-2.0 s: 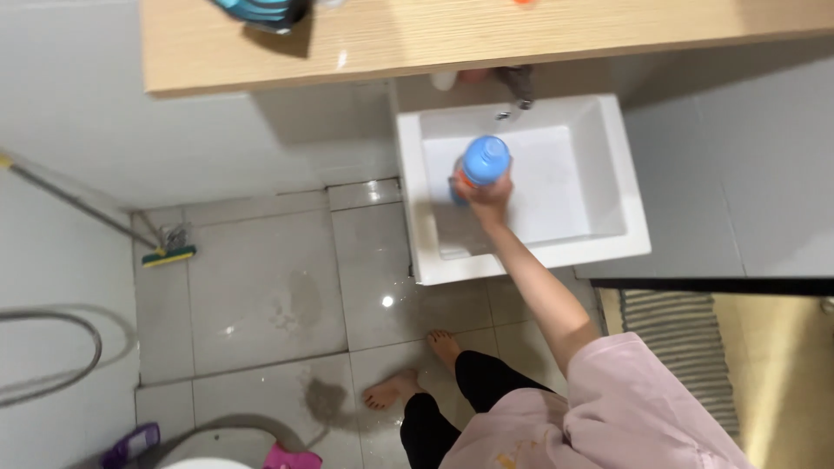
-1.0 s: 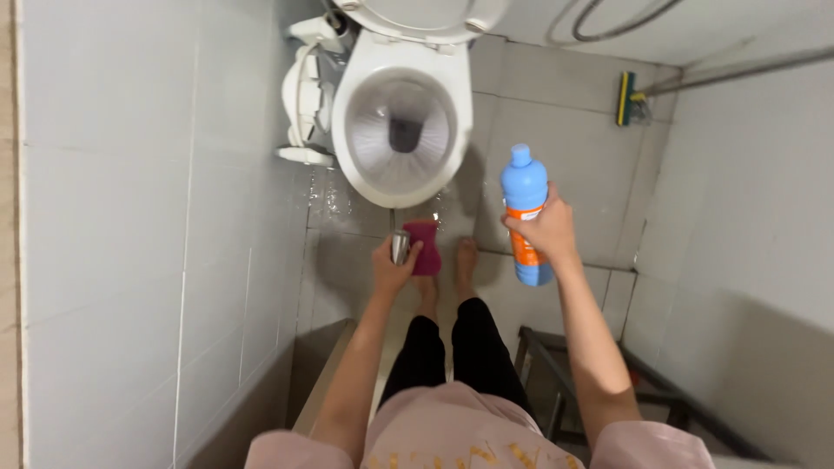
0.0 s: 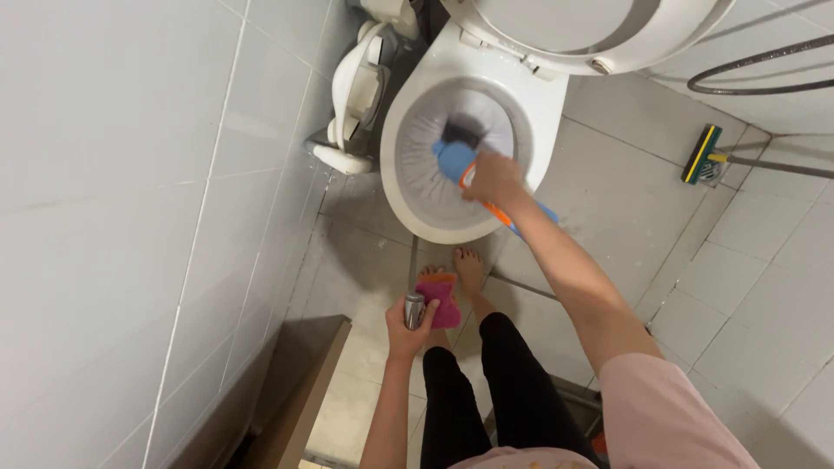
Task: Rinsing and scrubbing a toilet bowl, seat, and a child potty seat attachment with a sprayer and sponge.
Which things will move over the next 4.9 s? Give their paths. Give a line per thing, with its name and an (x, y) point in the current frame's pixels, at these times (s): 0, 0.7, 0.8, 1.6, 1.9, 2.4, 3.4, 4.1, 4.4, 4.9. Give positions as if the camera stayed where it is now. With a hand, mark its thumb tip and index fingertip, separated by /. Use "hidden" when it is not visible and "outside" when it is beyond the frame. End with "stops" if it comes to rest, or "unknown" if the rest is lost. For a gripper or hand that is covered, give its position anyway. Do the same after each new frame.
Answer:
blue cleaner bottle with orange label: (487, 190) (599, 241) (594, 242) outside outside (735, 429) (722, 394) (722, 394) hidden hidden
chrome bidet sprayer: (413, 310) (443, 310) (448, 312) (447, 207) (484, 97) hidden hidden (520, 270) (505, 334) (467, 288)
pink and orange sponge: (439, 300) (470, 308) (475, 312) (455, 228) (486, 130) hidden hidden (535, 283) (524, 344) (492, 287)
clear and blue toothbrush: hidden hidden hidden hidden hidden hidden hidden outside (641, 386) (552, 130)
left hand: (436, 300)/(422, 307) (468, 309)/(452, 307) (474, 310)/(458, 308) (466, 224)/(460, 207) (516, 120)/(515, 80) (542, 187)/(541, 185) (553, 184)/(566, 170) (540, 277)/(525, 264) (524, 341)/(513, 331) (490, 286)/(477, 286)
right hand: (466, 202)/(485, 170) (592, 243)/(631, 226) (592, 244)/(632, 230) outside outside outside outside outside (654, 405)/(650, 393) (565, 156)/(571, 156)

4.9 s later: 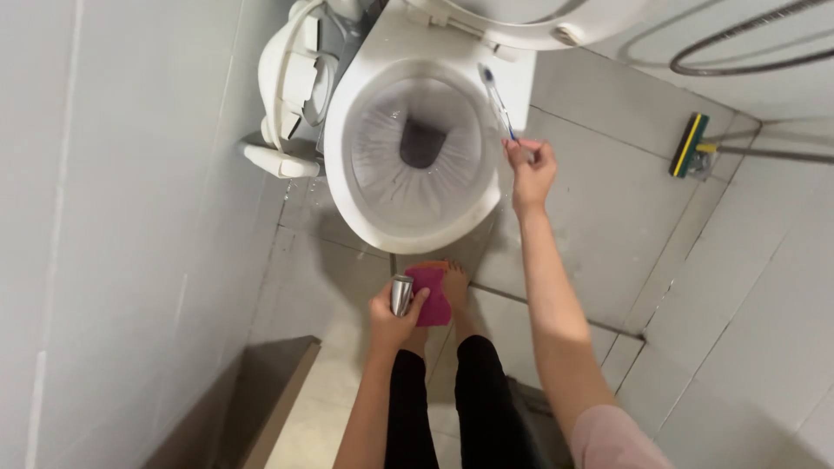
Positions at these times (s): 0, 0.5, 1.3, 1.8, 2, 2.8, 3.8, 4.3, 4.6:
chrome bidet sprayer: (400, 294) (400, 287) (417, 241) (394, 234) (381, 231) (391, 243) (394, 250) (388, 250) (380, 249)
pink and orange sponge: (430, 293) (425, 277) (439, 238) (419, 226) (406, 223) (414, 236) (418, 242) (411, 240) (404, 240)
clear and blue toothbrush: (502, 112) (479, 60) (489, 92) (469, 88) (458, 72) (495, 77) (485, 96) (435, 82) (406, 97)
left hand: (427, 292)/(412, 292) (422, 275)/(412, 281) (436, 236)/(420, 239) (416, 223)/(401, 230) (405, 222)/(389, 227) (412, 237)/(398, 239) (416, 242)/(399, 247) (410, 243)/(396, 244) (402, 241)/(389, 244)
right hand: (517, 143)/(523, 143) (498, 76)/(492, 62) (509, 115)/(507, 102) (488, 112)/(484, 99) (475, 91)/(470, 79) (502, 96)/(508, 113) (491, 113)/(482, 133) (440, 94)/(436, 119) (427, 102)/(436, 118)

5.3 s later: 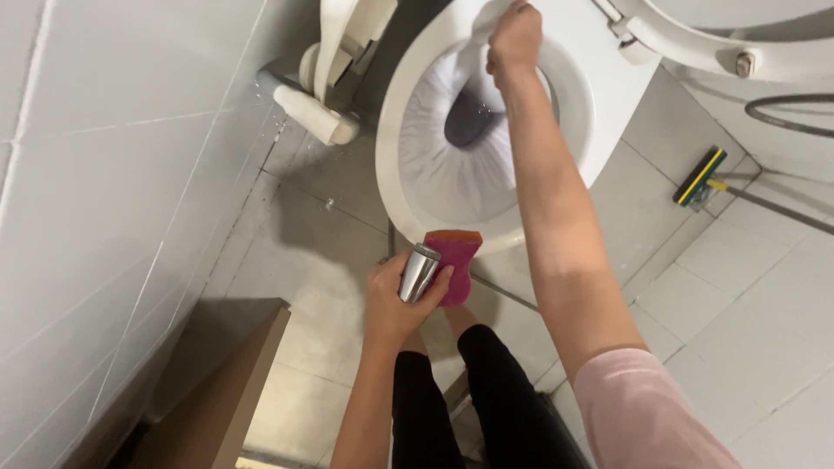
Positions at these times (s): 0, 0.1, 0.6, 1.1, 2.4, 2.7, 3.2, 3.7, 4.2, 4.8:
chrome bidet sprayer: (417, 274) (419, 273) (426, 279) (435, 278) (442, 308) (439, 319) (445, 302) (462, 306) (475, 317) (525, 348)
pink and orange sponge: (452, 266) (453, 266) (461, 271) (470, 274) (477, 304) (478, 314) (498, 292) (525, 288) (545, 291) (595, 315)
clear and blue toothbrush: (512, 21) (517, 16) (574, 36) (622, 96) hidden hidden outside outside outside outside
left hand: (450, 267)/(431, 265) (451, 268)/(429, 270) (454, 271)/(436, 263) (466, 278)/(448, 272) (473, 309)/(456, 300) (474, 316)/(453, 307) (490, 292)/(458, 282) (511, 291)/(478, 279) (526, 297)/(485, 281) (571, 337)/(539, 310)
right hand: (523, 2)/(505, 24) (514, 27)/(499, 55) (588, 59)/(588, 80) (627, 114)/(629, 133) outside/(705, 18) outside/(727, 31) (797, 3)/(784, 41) (761, 2)/(756, 30) outside outside

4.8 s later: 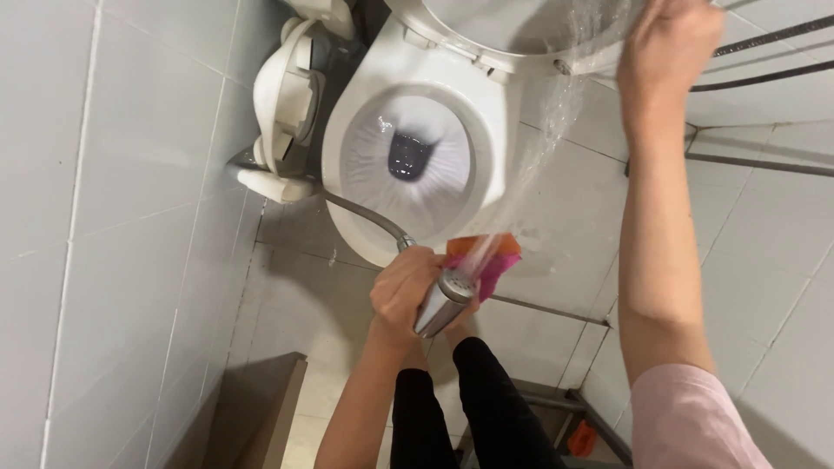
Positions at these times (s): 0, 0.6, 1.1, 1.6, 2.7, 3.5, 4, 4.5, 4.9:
chrome bidet sprayer: (444, 302) (403, 277) (417, 278) (432, 286) (422, 299) (411, 301) stops
pink and orange sponge: (486, 264) (444, 248) (455, 252) (469, 266) (455, 280) (442, 282) stops
clear and blue toothbrush: outside outside (689, 43) (755, 45) (606, 88) (587, 96) (529, 88) (553, 89) (573, 90)
left hand: (477, 285)/(445, 271) (440, 257)/(410, 249) (448, 260)/(422, 249) (462, 275)/(442, 264) (449, 289)/(429, 282) (437, 290)/(415, 284) (432, 290)/(413, 282) (437, 292)/(417, 282) (438, 294)/(418, 281)
right hand: outside/(665, 16) (647, 10)/(650, 27) (705, 71)/(703, 91) (755, 81)/(762, 100) (638, 101)/(662, 116) (614, 108)/(631, 116) (544, 101)/(560, 111) (477, 72)/(487, 84) (572, 111)/(582, 123)

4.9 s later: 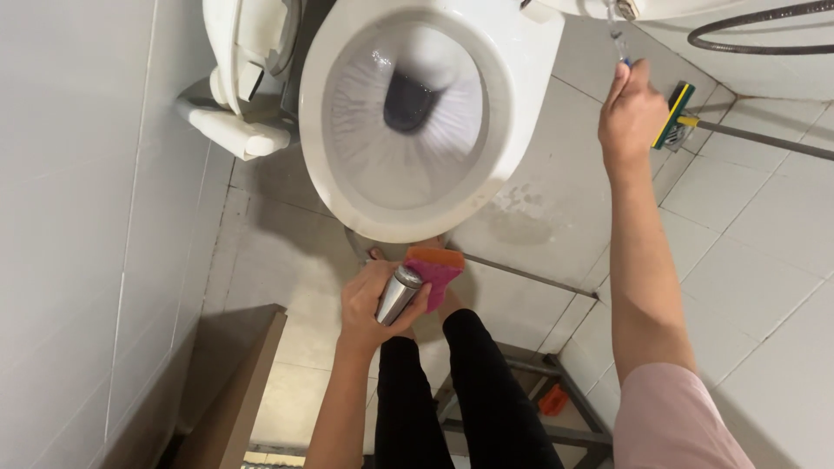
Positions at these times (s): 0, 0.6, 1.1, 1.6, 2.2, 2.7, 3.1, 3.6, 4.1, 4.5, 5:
chrome bidet sprayer: (397, 294) (401, 301) (397, 303) (388, 308) (374, 311) (343, 299) (329, 307) (339, 335) (382, 353) (430, 340) (459, 314)
pink and orange sponge: (434, 275) (438, 280) (436, 280) (425, 284) (409, 287) (376, 274) (363, 284) (371, 317) (411, 339) (455, 332) (484, 312)
clear and blue toothbrush: (618, 38) (557, 45) (525, 32) (508, 22) (484, 8) (406, 57) (360, 185) (385, 237) (445, 278) (486, 244) (494, 241)
left hand: (428, 285)/(405, 270) (429, 289)/(405, 275) (425, 292)/(400, 279) (417, 297)/(389, 286) (403, 300)/(377, 290) (375, 283)/(347, 275) (360, 291)/(335, 284) (365, 325)/(343, 320) (402, 349)/(386, 338) (449, 345)/(434, 333) (477, 315)/(463, 302)
right hand: (612, 66)/(620, 83) (560, 67)/(557, 81) (527, 55)/(521, 76) outside (493, 31)/(501, 53) (419, 81)/(424, 105) (380, 192)/(398, 196) (404, 251)/(421, 251) (459, 292)/(469, 296) (487, 269)/(485, 281) (502, 262)/(498, 268)

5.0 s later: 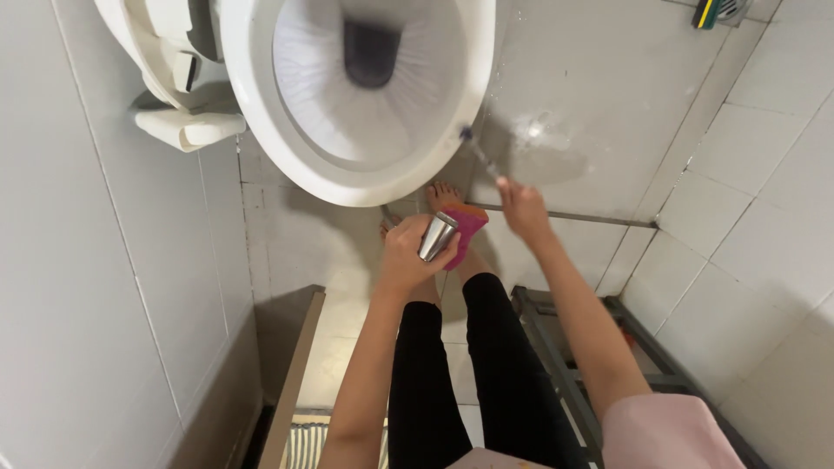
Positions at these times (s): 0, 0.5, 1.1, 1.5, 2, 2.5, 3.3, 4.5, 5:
chrome bidet sprayer: (437, 237) (456, 205) (461, 196) (464, 190) (469, 192) (475, 177) (475, 166) (440, 192) (410, 206)
pink and orange sponge: (464, 231) (481, 204) (488, 196) (490, 192) (495, 195) (502, 182) (504, 172) (468, 187) (438, 201)
clear and blue toothbrush: (486, 162) (485, 140) (480, 135) (459, 155) (486, 129) (484, 144) (488, 51) outside outside
left hand: (456, 235)/(439, 224) (476, 207)/(456, 199) (483, 198)/(462, 180) (486, 190)/(467, 181) (490, 196)/(475, 182) (498, 179)/(477, 173) (502, 169)/(484, 155) (464, 189)/(445, 190) (435, 204)/(415, 207)
right hand: (497, 183)/(498, 191) (501, 154)/(506, 172) (496, 162)/(495, 172) (468, 196)/(463, 177) (487, 159)/(495, 175) (492, 177)/(484, 164) (501, 70)/(504, 99) outside/(437, 19) outside/(455, 34)

